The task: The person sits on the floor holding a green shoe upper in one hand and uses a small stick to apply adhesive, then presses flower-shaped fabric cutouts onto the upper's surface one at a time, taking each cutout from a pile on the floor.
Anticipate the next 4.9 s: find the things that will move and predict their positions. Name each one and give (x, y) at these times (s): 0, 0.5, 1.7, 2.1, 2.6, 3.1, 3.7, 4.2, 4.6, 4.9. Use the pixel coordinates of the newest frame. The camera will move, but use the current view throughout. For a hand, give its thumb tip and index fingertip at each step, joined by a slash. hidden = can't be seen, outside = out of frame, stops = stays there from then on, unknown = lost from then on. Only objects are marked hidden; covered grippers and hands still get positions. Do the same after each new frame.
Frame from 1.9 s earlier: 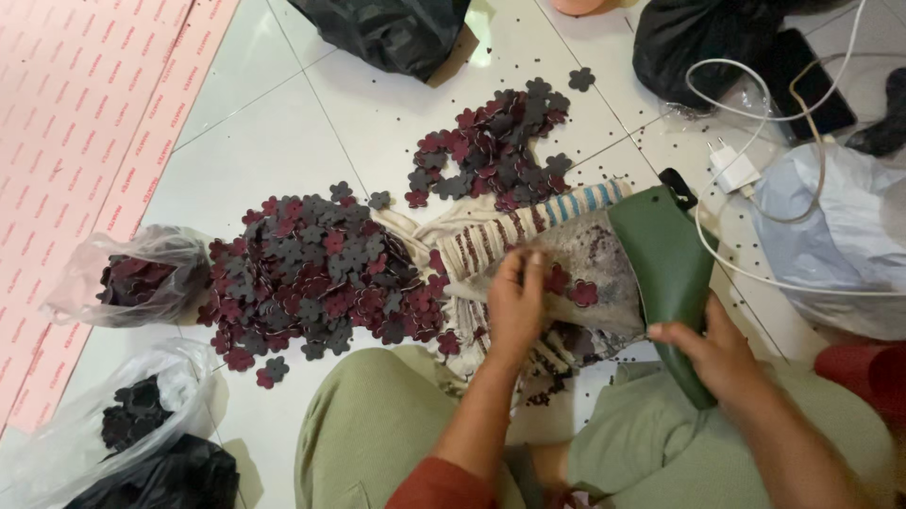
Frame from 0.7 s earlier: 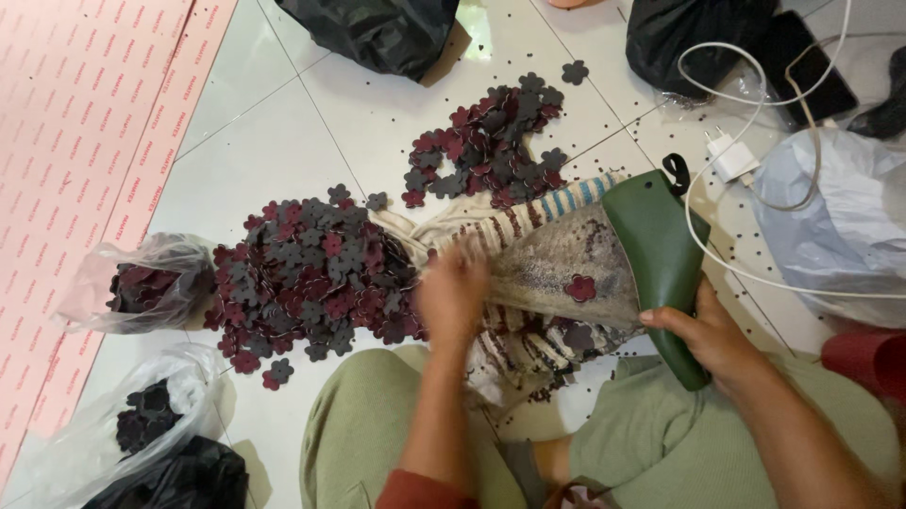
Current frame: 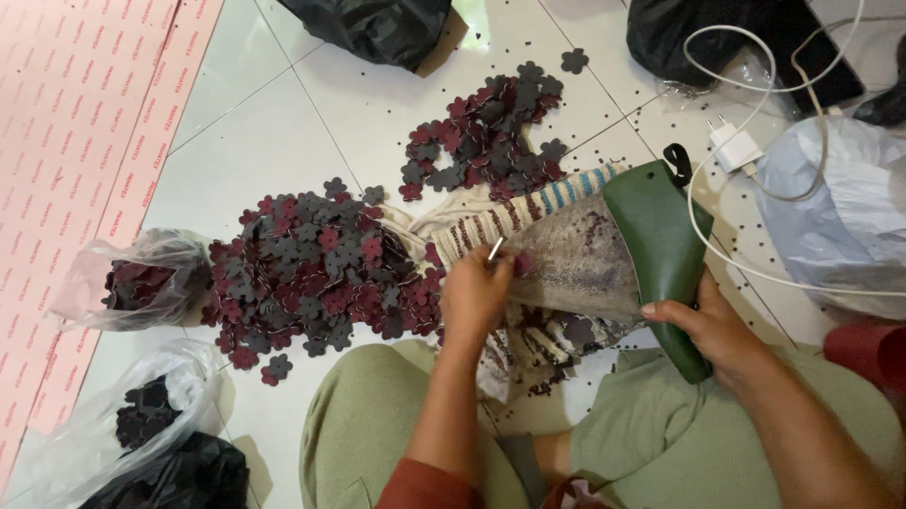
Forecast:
green shoe last: (662, 252) (662, 254) (662, 252) (663, 253) (628, 274) (572, 307) (732, 394) (592, 310) (588, 305) (606, 260)
thin metal hole punch: (495, 249) (475, 243) (495, 248) (507, 251) (526, 261) (526, 261) (524, 261) (520, 258) (449, 238) (519, 259)
left hand: (511, 257)/(502, 254) (484, 243)/(489, 230) (510, 250)/(514, 234) (520, 257)/(524, 244) (531, 268)/(534, 251) (523, 280)/(528, 263) (528, 270)/(526, 253) (523, 270)/(522, 246) (451, 246)/(459, 236) (524, 270)/(513, 271)
right hand: (651, 312)/(672, 256) (651, 312)/(676, 255) (649, 311)/(674, 256) (648, 314)/(678, 258) (626, 355)/(674, 260) (580, 379)/(628, 288) (605, 396)/(647, 284) (594, 380)/(634, 294) (592, 376)/(633, 293) (599, 324)/(655, 249)

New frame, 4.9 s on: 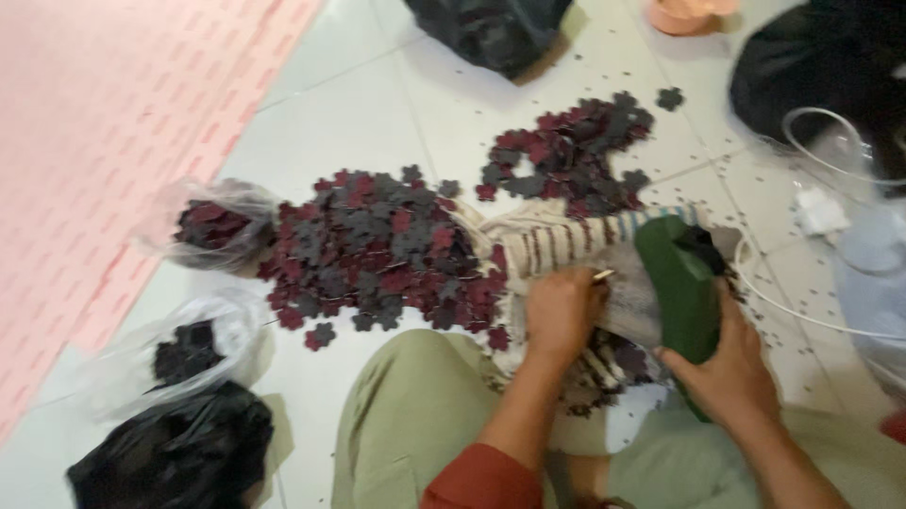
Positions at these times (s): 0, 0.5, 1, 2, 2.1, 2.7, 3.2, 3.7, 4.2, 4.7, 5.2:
green shoe last: (681, 294) (678, 295) (672, 285) (705, 231) (712, 224) (744, 185) (752, 178) (756, 189) (732, 190) (724, 191) (716, 191)
thin metal hole punch: (600, 276) (482, 229) (564, 237) (593, 251) (594, 250) (592, 245) (592, 241) (595, 243) (608, 60) outside outside
left hand: (604, 287)/(591, 286) (489, 244)/(481, 244) (569, 246)/(577, 236) (590, 263)/(585, 248) (592, 263)/(587, 248) (595, 259)/(588, 240) (596, 256)/(588, 237) (590, 254)/(589, 240) (627, 49)/(616, 45) outside outside
right hand: (662, 355)/(734, 293) (655, 346)/(725, 285) (642, 309)/(723, 272) (647, 275)/(711, 244) (649, 269)/(712, 237) (658, 258)/(713, 214) (659, 254)/(714, 210) (658, 254)/(717, 207) (644, 264)/(706, 206) unknown

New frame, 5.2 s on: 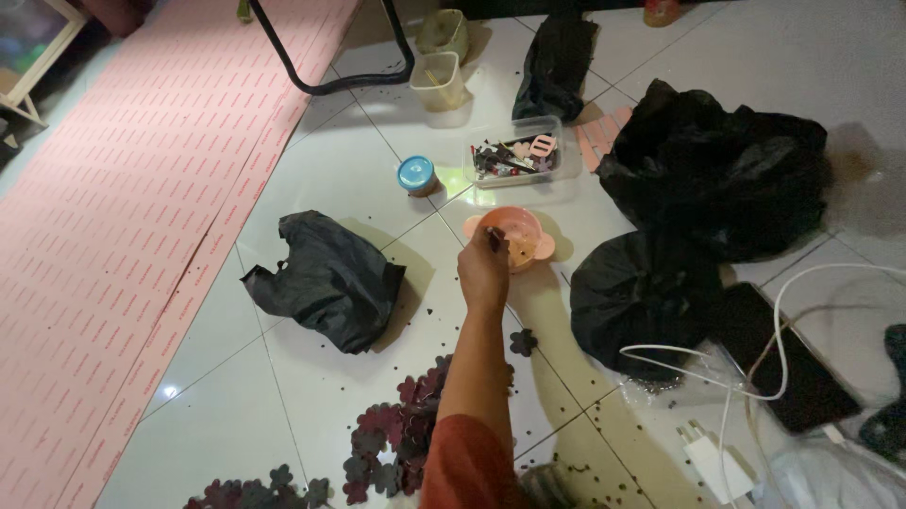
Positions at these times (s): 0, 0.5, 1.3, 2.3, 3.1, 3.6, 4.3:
thin metal hole punch: (494, 238) (297, 480) outside outside outside outside outside
left hand: (502, 239)/(493, 232) (311, 481)/(321, 466) outside outside outside outside outside
right hand: outside/(563, 461) outside outside outside outside outside outside

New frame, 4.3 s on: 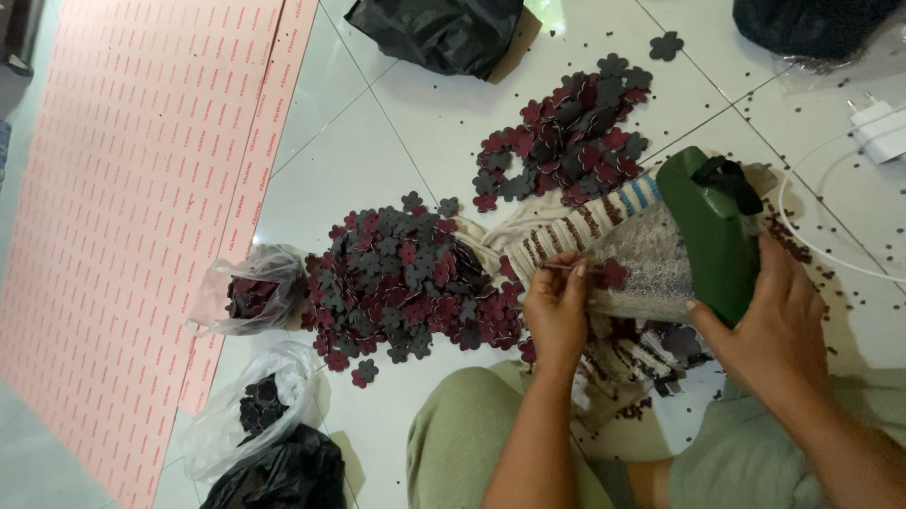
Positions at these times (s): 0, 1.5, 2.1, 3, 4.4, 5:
green shoe last: (712, 238) (624, 339) (756, 382) (622, 333) (682, 324) (689, 315)
maroon flower cutout: (613, 274) (613, 274) (613, 274) (613, 274) (613, 274) (575, 265)
left hand: (580, 268)/(576, 259) (611, 292)/(605, 286) (606, 280)/(601, 268) (604, 283)/(600, 281) (574, 277)/(567, 268) (543, 268)/(537, 267)
right hand: (695, 310)/(769, 236) (691, 398)/(722, 288) (688, 403)/(717, 303) (688, 395)/(730, 285) (694, 383)/(769, 294) (700, 378)/(771, 288)

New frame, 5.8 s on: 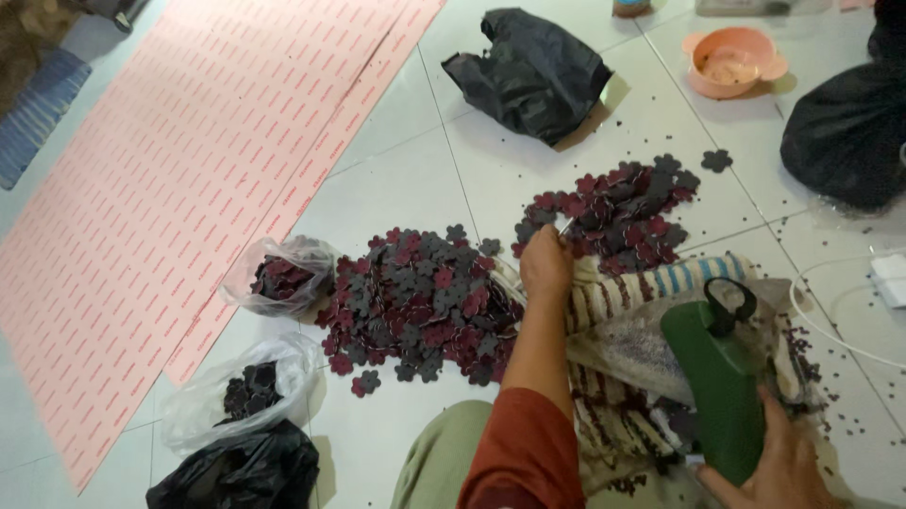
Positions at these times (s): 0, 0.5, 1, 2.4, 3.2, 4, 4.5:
green shoe last: (716, 382) (732, 380) (746, 376) (733, 379) (732, 376) (749, 379) (683, 378)
thin metal hole punch: (565, 228) (631, 304) (653, 328) (605, 322) (605, 325) (645, 343) hidden
maroon flower cutout: hidden (626, 322) (657, 346) (636, 348) stops
maroon flower cutout: hidden (654, 350) (685, 373) stops
left hand: (568, 237)/(559, 236) (646, 333)/(620, 327) (672, 355)/(650, 349) (626, 330)/(621, 318) (622, 328)/(613, 325) (645, 352)/(655, 334) (643, 359)/(647, 343)
right hand: (705, 463)/(768, 391) (702, 458)/(781, 392) (710, 460)/(800, 391) (708, 464)/(792, 392) (707, 464)/(792, 390) (725, 471)/(811, 385) (685, 471)/(745, 385)

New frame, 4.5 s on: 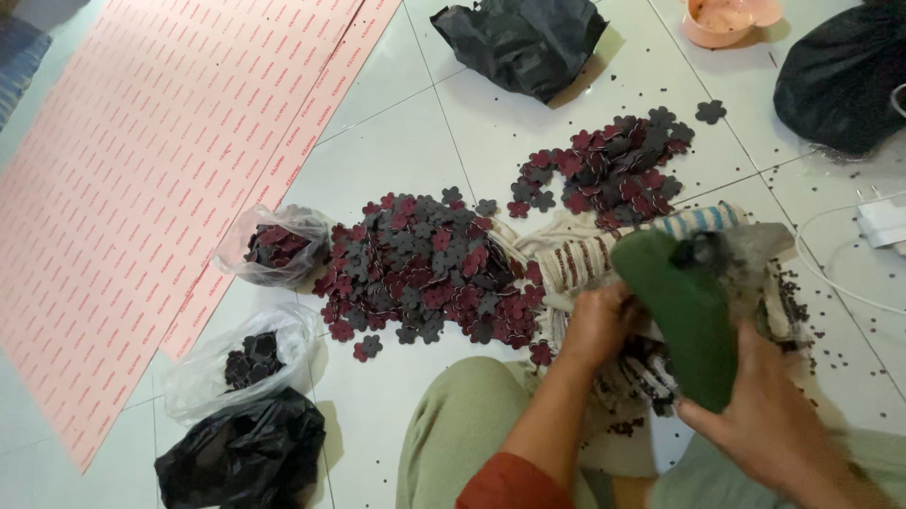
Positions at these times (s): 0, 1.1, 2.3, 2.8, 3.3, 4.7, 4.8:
green shoe last: (682, 318) (792, 294) (743, 326) (764, 315) stops
thin metal hole punch: hidden (644, 292) (580, 269) (699, 291) (629, 273) (714, 306) (713, 311)
maroon flower cutout: (684, 313) (684, 313) (684, 313) (706, 318) stops
left hand: (643, 304)/(647, 289) (644, 298)/(648, 282) (581, 273)/(591, 266) (685, 303)/(687, 290) (629, 288)/(628, 279) (714, 332)/(707, 312) (714, 326)/(704, 311)
right hand: (685, 403)/(742, 320) (724, 425)/(781, 334) (722, 409)/(793, 339) (730, 389)/(798, 328) (727, 387)/(800, 321) stops

